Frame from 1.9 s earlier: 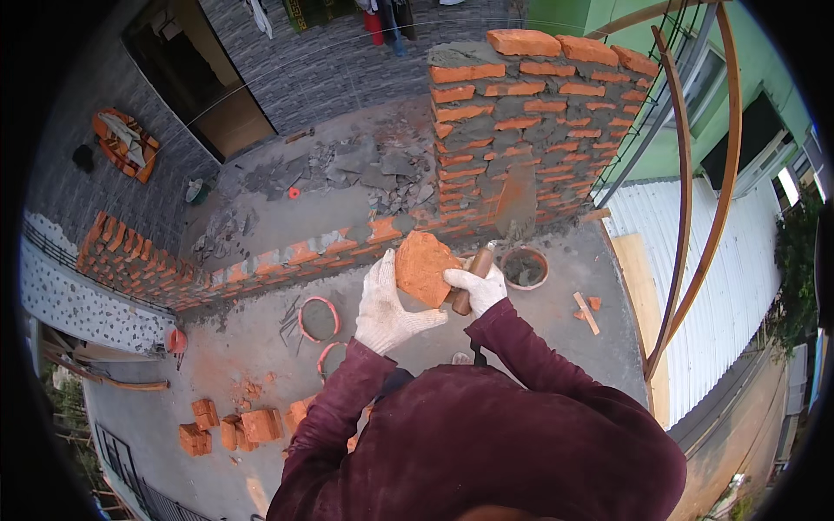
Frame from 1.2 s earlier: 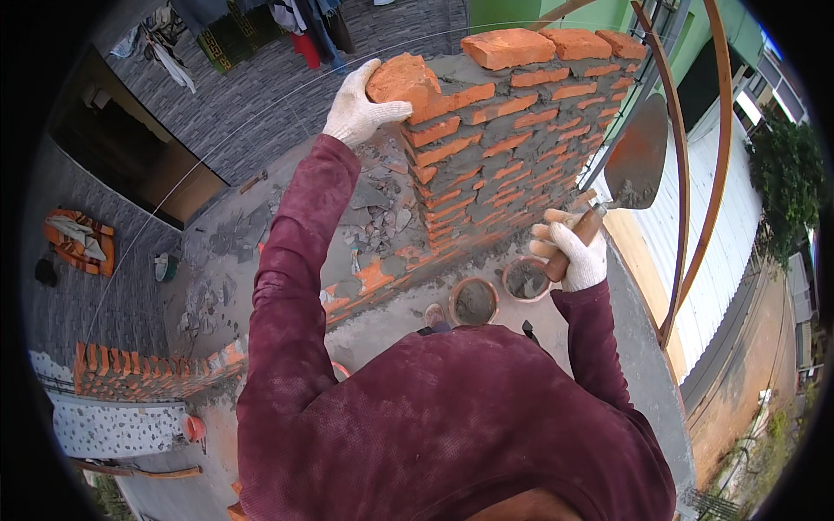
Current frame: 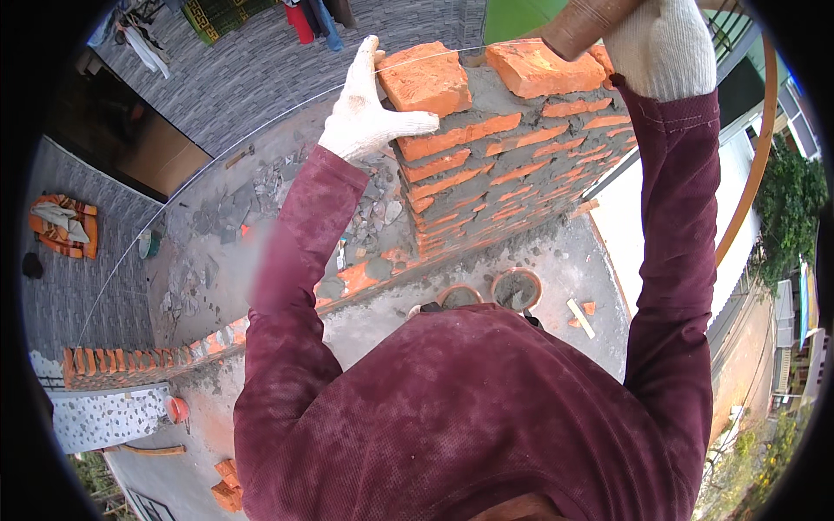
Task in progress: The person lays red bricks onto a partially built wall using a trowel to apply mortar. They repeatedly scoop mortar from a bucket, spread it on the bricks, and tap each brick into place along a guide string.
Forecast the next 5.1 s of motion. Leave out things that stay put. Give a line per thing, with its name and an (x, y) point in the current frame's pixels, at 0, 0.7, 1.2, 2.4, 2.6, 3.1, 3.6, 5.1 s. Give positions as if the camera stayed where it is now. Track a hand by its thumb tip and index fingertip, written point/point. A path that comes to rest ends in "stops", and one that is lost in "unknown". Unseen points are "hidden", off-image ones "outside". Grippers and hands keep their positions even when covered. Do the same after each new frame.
broken red half brick: (425, 81) (401, 92) (414, 93) (415, 93) (415, 92) (404, 96) (412, 94) (418, 94)
steel trowel with wooden handle: (586, 23) (388, 15) (420, 48) (424, 61) (422, 58) (418, 53) (415, 53) (460, 208)
left hand: (435, 126)/(372, 41) (410, 134)/(356, 74) (422, 136)/(369, 70) (421, 139)/(369, 65) (362, 103)/(344, 64) (406, 141)/(358, 69) (416, 138)/(366, 65) (368, 78)/(396, 70)
right hand: outside outside (403, 15)/(407, 10) (405, 15)/(408, 10) outside (400, 18)/(404, 14) (397, 20)/(402, 16) (446, 281)/(442, 274)

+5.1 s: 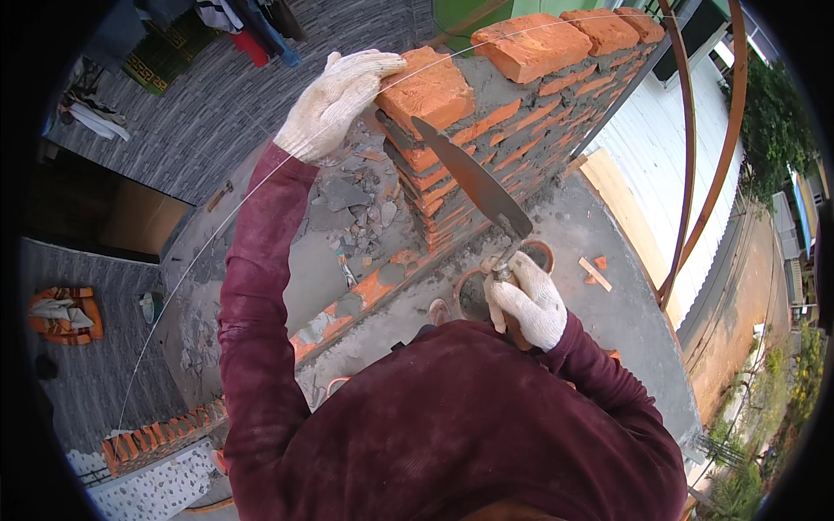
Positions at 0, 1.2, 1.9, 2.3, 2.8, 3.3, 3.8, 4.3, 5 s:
broken red half brick: (427, 91) (401, 97) (408, 93) (408, 93) (407, 91) (407, 90) (406, 89) (412, 84) (416, 79)
steel trowel with wooden handle: (495, 206) (499, 116) (485, 132) (485, 134) (483, 129) (468, 138) outside (392, 16) (400, 25)
left hand: (369, 82)/(395, 68) (408, 123)/(367, 79) (418, 138)/(364, 75) (418, 136)/(363, 74) (409, 130)/(363, 68) (417, 126)/(374, 66) (406, 123)/(381, 92) (414, 116)/(387, 85) (420, 112)/(389, 81)
right hand: (496, 284)/(488, 276) (544, 146)/(533, 137) (494, 193)/(502, 170) (474, 198)/(481, 163) (467, 188)/(476, 159) (511, 171)/(512, 164) outside outside outside

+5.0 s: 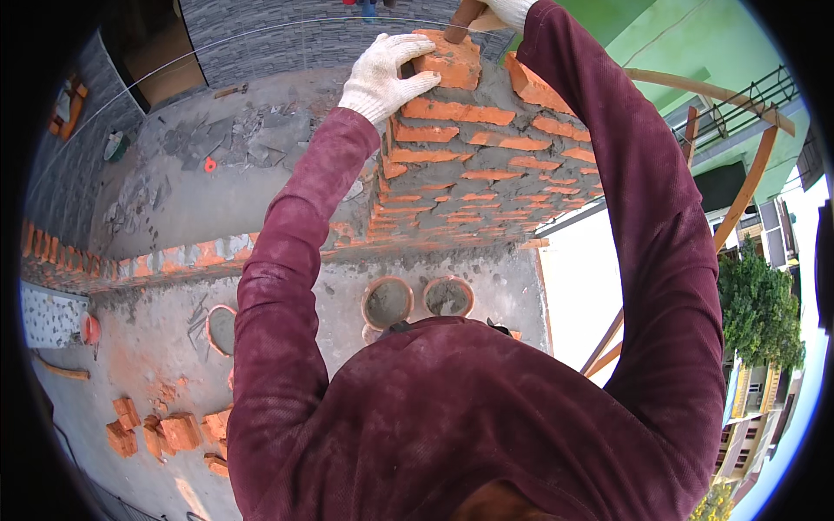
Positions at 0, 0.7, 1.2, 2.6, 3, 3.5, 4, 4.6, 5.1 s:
steel trowel with wooden handle: (463, 18) (472, 117) (466, 129) (453, 312) (446, 315) (454, 313) (526, 293) (601, 49) (542, 33)
left hand: (434, 79)/(428, 46) (399, 72)/(409, 50) (355, 249)/(352, 248) (453, 413)/(438, 407) (452, 410)/(437, 403) (449, 408)/(435, 401) (433, 344)/(416, 344) (457, 115)/(436, 109) (453, 110)/(464, 102)
right hand: outside (493, 156)/(506, 154) (486, 183)/(486, 173) (469, 313)/(469, 311) (462, 324)/(463, 323) (476, 323)/(472, 321) (562, 306)/(557, 306) (666, 95)/(646, 86) (603, 59)/(599, 53)

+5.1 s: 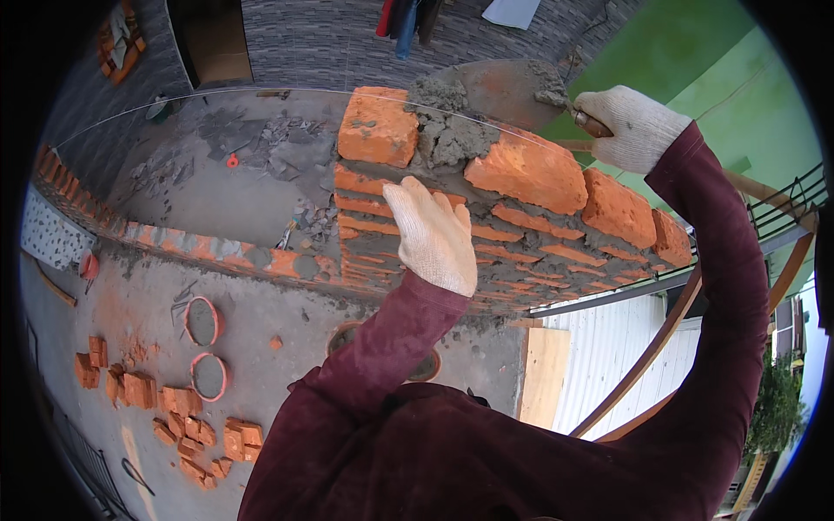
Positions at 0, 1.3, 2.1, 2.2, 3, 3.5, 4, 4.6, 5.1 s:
steel trowel with wooden handle: (528, 94) (569, 242) (550, 184) (562, 193) (584, 256) (461, 83) (699, 240) (431, 375) (363, 337)
left hand: (377, 190)/(421, 175) (385, 219)/(402, 196) (390, 205)/(418, 180) (369, 218)/(395, 191) (356, 303)/(365, 308) (372, 319)/(375, 324) (322, 393)/(312, 396) (400, 457)/(381, 445) (333, 367)/(320, 368)
right hand: (606, 135)/(603, 128) (659, 251)/(653, 268) (592, 210)/(592, 194) (604, 241)/(604, 230) (571, 310)/(586, 293) (528, 94)/(525, 88) (694, 311)/(704, 287) (451, 390)/(451, 382) (376, 341)/(376, 335)

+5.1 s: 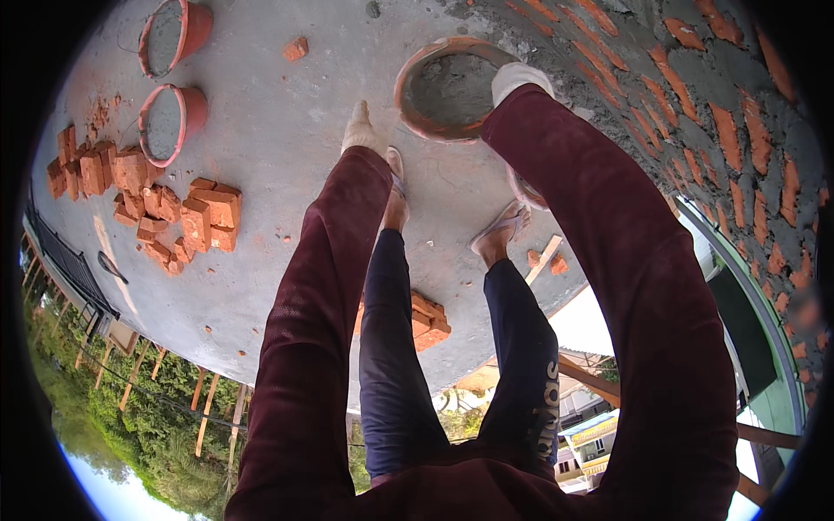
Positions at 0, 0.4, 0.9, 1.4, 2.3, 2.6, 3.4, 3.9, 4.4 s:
steel trowel with wooden handle: (480, 81) (476, 99) (468, 118) (457, 336) hidden hidden hidden hidden hidden
orange mortar bucket: (453, 89) (461, 106) (452, 114) hidden hidden hidden (790, 397) (801, 300) (759, 360)
left hand: (392, 117)/(362, 109) (417, 102)/(409, 113) (419, 106)/(396, 124) outside unknown
right hand: (503, 100)/(505, 88) (510, 132)/(513, 117) (484, 157)/(488, 152) (521, 401)/(504, 359) unknown

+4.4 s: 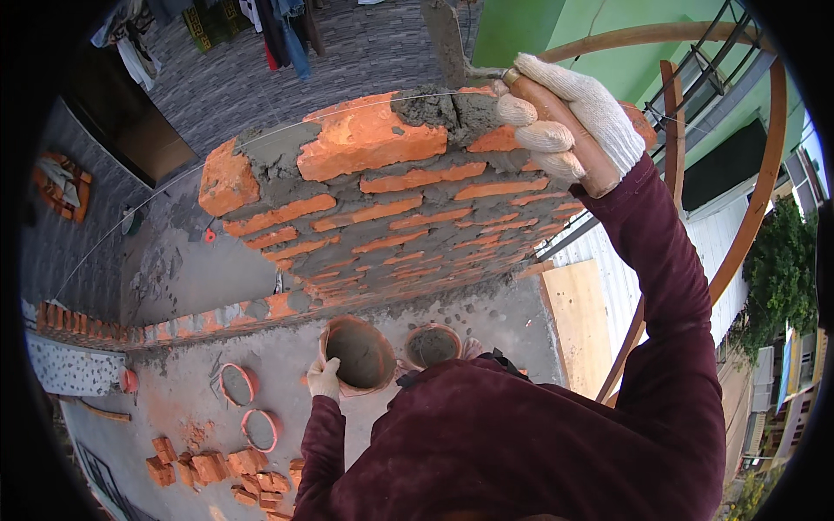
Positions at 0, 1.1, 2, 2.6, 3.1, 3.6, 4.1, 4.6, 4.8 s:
steel trowel with wooden handle: (455, 63) (439, 58) (593, 117) (480, 114) (575, 168) (452, 211) (499, 21) (510, 131) (511, 188)
orange mortar bucket: (357, 356) (357, 340) (361, 341) (371, 343) (370, 346) (346, 361) (359, 362) stops
left hand: (336, 359)/(335, 357) (338, 343)/(337, 342) (337, 347)/(336, 343) (354, 346)/(350, 351) (347, 351)/(343, 355) (320, 367)/(319, 363) (338, 367)/(335, 366) (345, 362)/(343, 359) (338, 358)/(333, 362)
right hand: (523, 60)/(508, 91) (500, 54)/(475, 78) (678, 145)/(648, 167) (521, 97)/(526, 121) (592, 212)/(593, 211) (455, 259)/(463, 250) (569, 32)/(559, 19) (573, 17)/(578, 8) (588, 245)/(587, 214)

